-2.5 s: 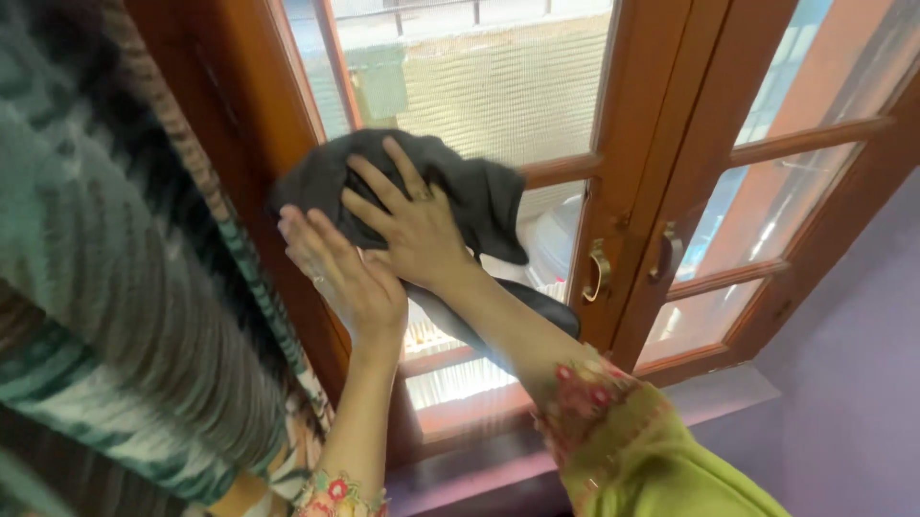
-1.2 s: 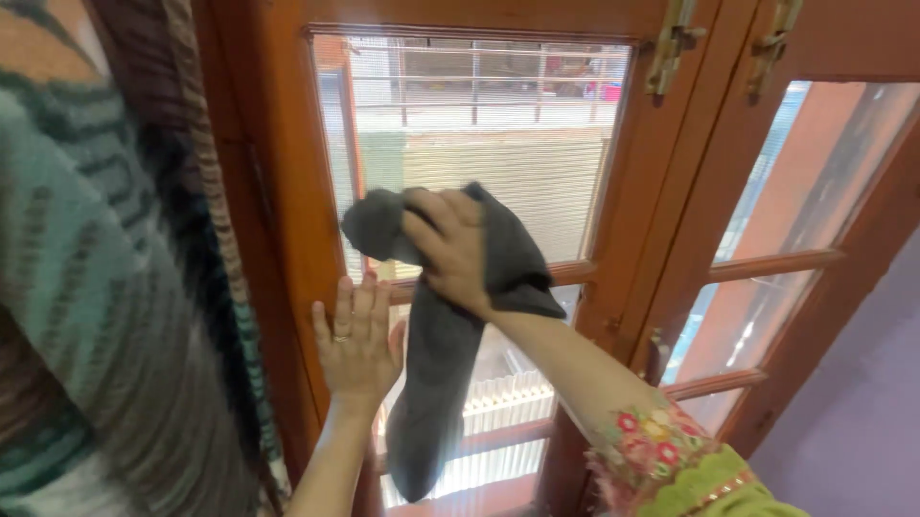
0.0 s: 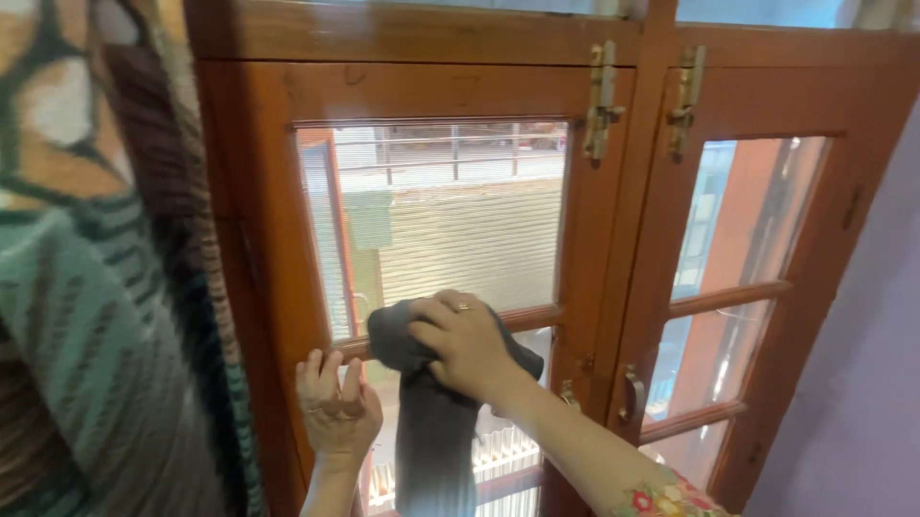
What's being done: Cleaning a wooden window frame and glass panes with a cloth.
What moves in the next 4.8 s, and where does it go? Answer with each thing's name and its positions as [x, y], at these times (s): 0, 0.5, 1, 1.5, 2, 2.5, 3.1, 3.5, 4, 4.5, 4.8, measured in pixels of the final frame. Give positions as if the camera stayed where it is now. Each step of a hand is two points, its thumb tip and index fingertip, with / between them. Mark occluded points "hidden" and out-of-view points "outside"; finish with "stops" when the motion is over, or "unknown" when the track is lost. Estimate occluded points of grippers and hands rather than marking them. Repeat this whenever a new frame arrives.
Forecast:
dark grey cleaning cloth: [434, 381] [563, 353] [379, 283] [495, 378] [512, 380] [504, 411] [432, 480] outside outside outside outside
left hand: [357, 380]/[356, 362] [357, 384]/[358, 346] [365, 381]/[356, 355] [363, 397]/[357, 356] [366, 393]/[360, 353] [351, 397]/[349, 359] [398, 417]/[357, 358] [385, 403]/[360, 365] [369, 396]/[373, 371] [378, 397]/[387, 367] [381, 395]/[386, 365]
right hand: [434, 353]/[415, 330] [544, 277]/[558, 252] [345, 283]/[336, 251] [473, 339]/[461, 330] [467, 364]/[466, 343] [500, 370]/[514, 360] [386, 476]/[382, 473] [536, 480]/[532, 486] outside/[562, 500] outside outside

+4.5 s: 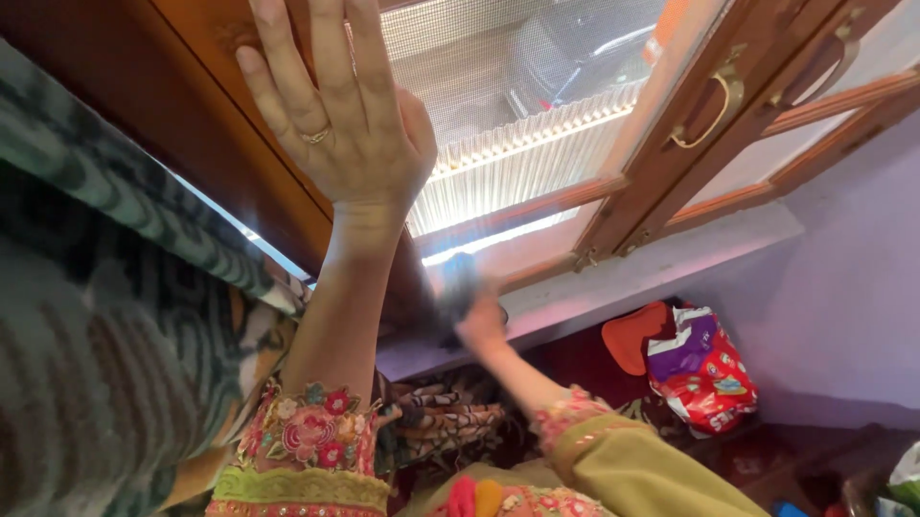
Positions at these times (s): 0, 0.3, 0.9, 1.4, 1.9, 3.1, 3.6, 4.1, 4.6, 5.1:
dark grey cleaning cloth: [460, 294] [538, 291] [443, 340] [832, 173] outside outside outside outside outside outside
left hand: [356, 73]/outside [360, 70]/outside [361, 73]/outside [590, 76]/outside outside outside outside outside outside outside
right hand: [459, 305]/[471, 270] [558, 259]/[587, 252] [463, 318]/[471, 305] [840, 156]/[909, 150] outside outside outside outside outside outside

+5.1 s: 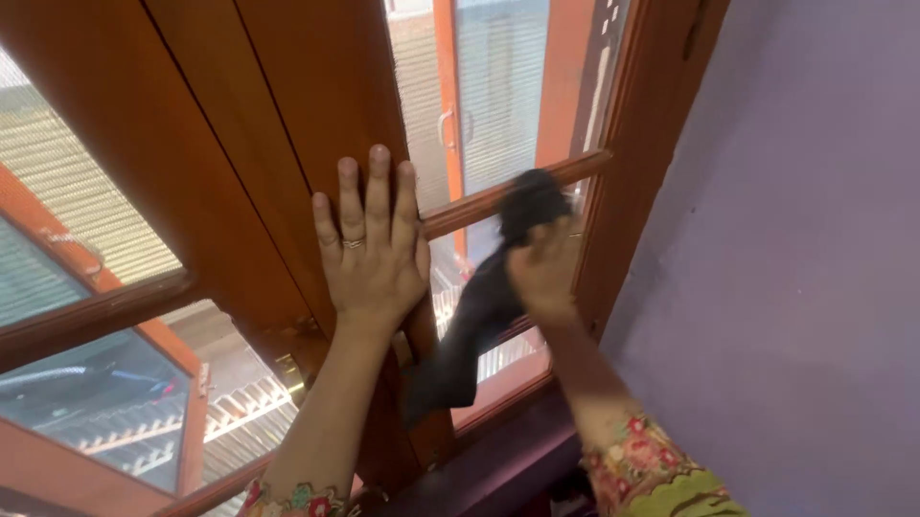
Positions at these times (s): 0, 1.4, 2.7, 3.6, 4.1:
dark grey cleaning cloth: [496, 280] [582, 270] [511, 365] outside outside
left hand: [415, 218]/[410, 159] [424, 226]/[419, 178] [392, 244]/[424, 206] [392, 420]/[403, 387] outside
right hand: [531, 224]/[539, 207] [558, 266]/[579, 249] [505, 356]/[517, 359] outside/[436, 484] outside

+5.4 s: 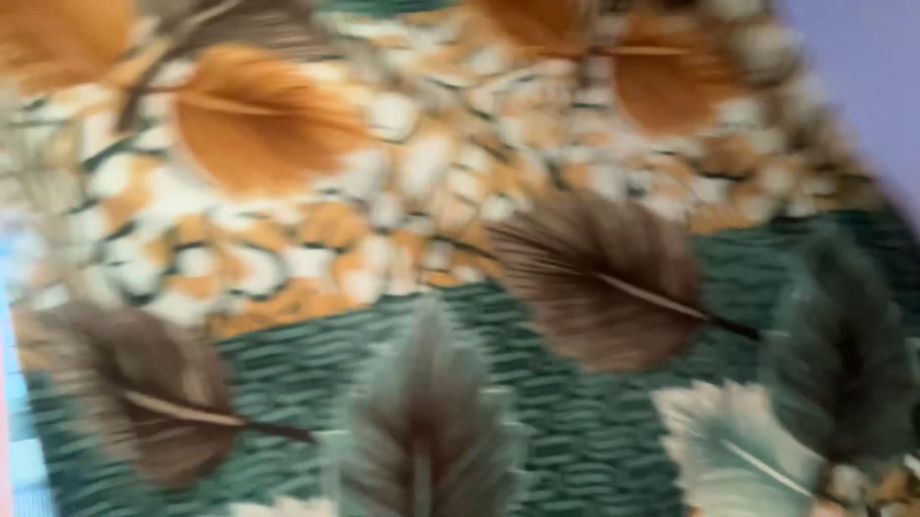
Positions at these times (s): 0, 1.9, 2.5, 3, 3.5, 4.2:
dark grey cleaning cloth: hidden outside [709, 510] [760, 373] [744, 348] [787, 456]
leaf-patterned curtain: [446, 273] [486, 415] stops
leaf-patterned curtain: hidden outside outside [344, 368] [317, 345] [408, 427]
right hand: [881, 361]/[867, 337] [613, 433]/[601, 410] [686, 478]/[665, 401] [755, 355]/[747, 292] [746, 346]/[740, 294] [797, 438]/[810, 390]

